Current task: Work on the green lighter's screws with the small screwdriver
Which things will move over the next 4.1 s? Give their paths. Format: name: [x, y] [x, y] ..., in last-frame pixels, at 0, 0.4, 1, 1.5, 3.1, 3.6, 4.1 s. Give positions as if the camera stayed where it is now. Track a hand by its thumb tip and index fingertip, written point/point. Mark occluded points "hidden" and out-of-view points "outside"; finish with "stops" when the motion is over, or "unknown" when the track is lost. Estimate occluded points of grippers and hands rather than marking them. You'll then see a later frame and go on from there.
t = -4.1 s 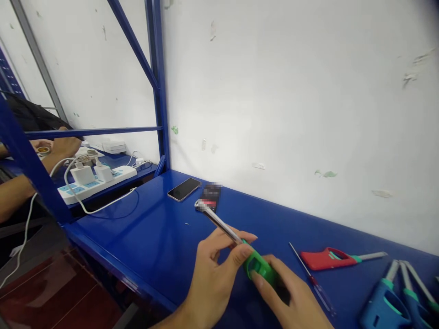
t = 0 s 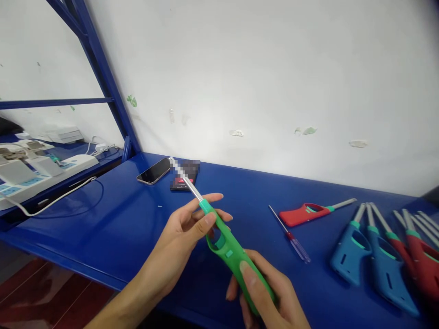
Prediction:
green utility lighter: [221, 236] [219, 228] [216, 224] [218, 222] [219, 225] [217, 227] [243, 248]
left hand: [220, 209]/[221, 195] [220, 212]/[225, 207] [223, 220]/[228, 210] [242, 246]/[234, 207] [242, 260]/[238, 211] [242, 258]/[234, 218] [245, 245]/[255, 250]

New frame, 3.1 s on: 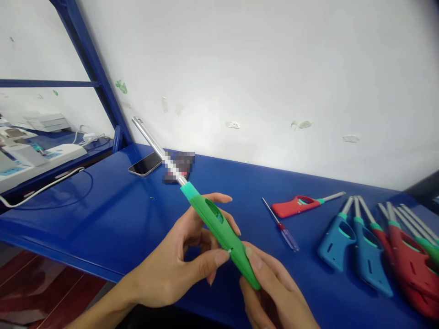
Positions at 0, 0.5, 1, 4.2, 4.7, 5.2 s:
green utility lighter: [209, 216] [207, 218] [233, 238] [237, 227] [238, 230] [230, 240]
tiny silver screw: [152, 197] [152, 197] [152, 197] [168, 194] [216, 224] hidden
left hand: [232, 250]/[229, 202] [231, 247]/[225, 209] [235, 235]/[245, 239] [167, 192]/[163, 200] [213, 221]/[215, 220] [217, 226]/[225, 234]

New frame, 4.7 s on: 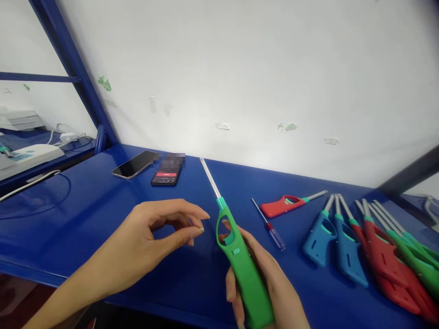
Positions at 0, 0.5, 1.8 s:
green utility lighter: [228, 233] [219, 244] [217, 252]
left hand: [202, 225]/[204, 224] [205, 231]/[214, 239] [208, 228]/[214, 233]
right hand: [247, 236]/[225, 227] [241, 239]/[211, 237] [237, 251]/[214, 246]

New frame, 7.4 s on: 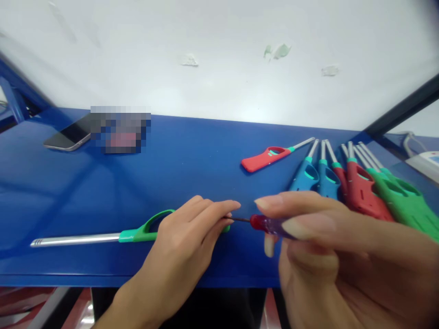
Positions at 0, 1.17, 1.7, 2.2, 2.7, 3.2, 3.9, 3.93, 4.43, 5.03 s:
green utility lighter: [143, 234] [135, 234] [135, 232] [119, 235] stops
small purple-handled screwdriver: [259, 222] [213, 202] [218, 192] [204, 208] [188, 220] [204, 227] [207, 213] [208, 212] [203, 212] [196, 212]
left hand: [221, 211]/[242, 209] [218, 209]/[230, 220] [220, 212]/[234, 214] [202, 221]/[199, 251] [201, 222]/[217, 236] [207, 228]/[219, 230] [204, 220]/[211, 238] [204, 220]/[214, 232] [204, 221]/[213, 238] [203, 219]/[210, 236]
right hand: [312, 225]/[271, 253] [225, 190]/[206, 178] [238, 170]/[215, 162] [200, 204]/[202, 214] [214, 211]/[166, 213] unknown

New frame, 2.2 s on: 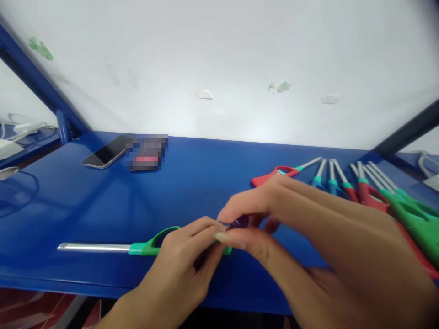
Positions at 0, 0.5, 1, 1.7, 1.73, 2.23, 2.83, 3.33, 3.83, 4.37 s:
small purple-handled screwdriver: [232, 226] [224, 234] [234, 241] [233, 229] [234, 229] [232, 228] [229, 228] [231, 218] [228, 221] [227, 223]
left hand: [220, 238]/[218, 267] [220, 239]/[235, 253] [224, 245]/[236, 248] [222, 236]/[229, 254] [221, 237]/[232, 249] [223, 237]/[231, 255] [221, 235]/[229, 253] [220, 236]/[232, 250] [217, 235]/[229, 249] [219, 237]/[235, 244]
right hand: [228, 222]/[230, 230] [242, 229]/[208, 229] [207, 257]/[250, 247] [236, 222]/[228, 229] [232, 224]/[232, 230] [244, 254]/[209, 233] [238, 218]/[214, 214] [219, 220]/[220, 210] [216, 223]/[211, 210] [232, 217]/[229, 211]

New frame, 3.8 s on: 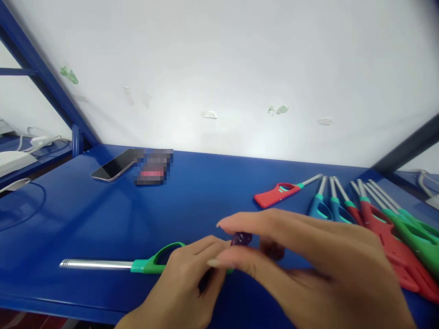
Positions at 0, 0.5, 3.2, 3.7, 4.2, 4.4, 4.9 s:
green utility lighter: [151, 265] [150, 264] hidden [145, 269] [191, 251] [202, 246] [211, 242]
small purple-handled screwdriver: [238, 241] [237, 243] hidden [257, 206] [248, 209] stops
right hand: [226, 242]/[223, 230] [242, 237]/[240, 232] unknown

